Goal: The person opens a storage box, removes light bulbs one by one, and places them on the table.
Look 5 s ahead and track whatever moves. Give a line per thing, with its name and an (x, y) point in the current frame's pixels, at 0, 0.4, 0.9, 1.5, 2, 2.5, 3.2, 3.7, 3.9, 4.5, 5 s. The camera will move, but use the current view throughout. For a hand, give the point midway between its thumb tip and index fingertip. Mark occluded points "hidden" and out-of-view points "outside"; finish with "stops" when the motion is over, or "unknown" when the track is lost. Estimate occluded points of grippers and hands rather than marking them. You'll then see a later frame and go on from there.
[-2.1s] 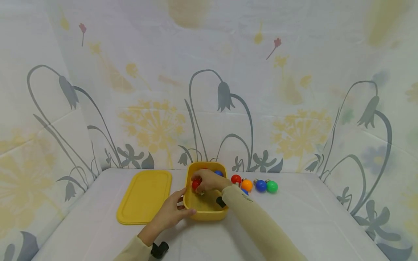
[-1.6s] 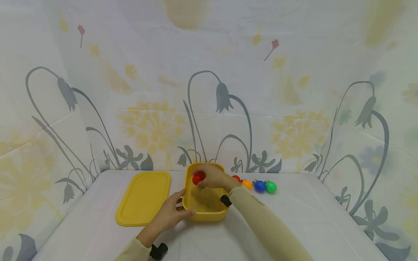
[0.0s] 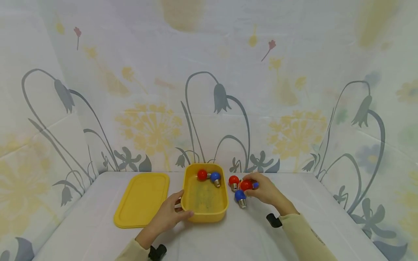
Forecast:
red light bulb: (246, 186) (249, 189) (252, 193) (252, 195) stops
right hand: (245, 185) (248, 188) (249, 192) (249, 194) (251, 193) (250, 185) (231, 177) (218, 175) (215, 175) (208, 178) (209, 180)

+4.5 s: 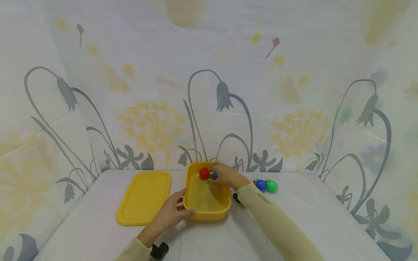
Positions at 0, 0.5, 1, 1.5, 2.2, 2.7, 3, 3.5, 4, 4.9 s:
blue light bulb: (215, 176) (214, 177) (212, 179) (209, 185) (207, 188) (210, 183) (217, 182) (238, 183) (254, 186) (267, 192)
right hand: (211, 176) (211, 179) (209, 180) (207, 187) (205, 189) (208, 184) (216, 181) (236, 182) (252, 185) (265, 190)

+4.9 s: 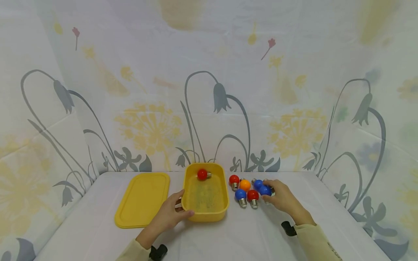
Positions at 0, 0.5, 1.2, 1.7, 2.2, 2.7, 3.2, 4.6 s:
right hand: (263, 189) (264, 193) (263, 194) (264, 194) (263, 188) (243, 179) (220, 174) (198, 174)

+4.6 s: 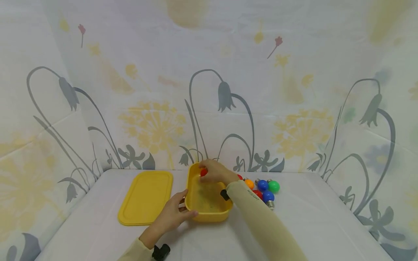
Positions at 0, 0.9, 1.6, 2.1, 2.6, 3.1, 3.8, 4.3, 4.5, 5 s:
red light bulb: (204, 173) (203, 175) (202, 178) (201, 179) (201, 174) (212, 175) (241, 183) (262, 190) (268, 193) (281, 197)
right hand: (201, 173) (201, 176) (201, 181) (200, 180) (200, 174) (210, 175) (240, 183) (260, 191) (267, 194) (280, 198)

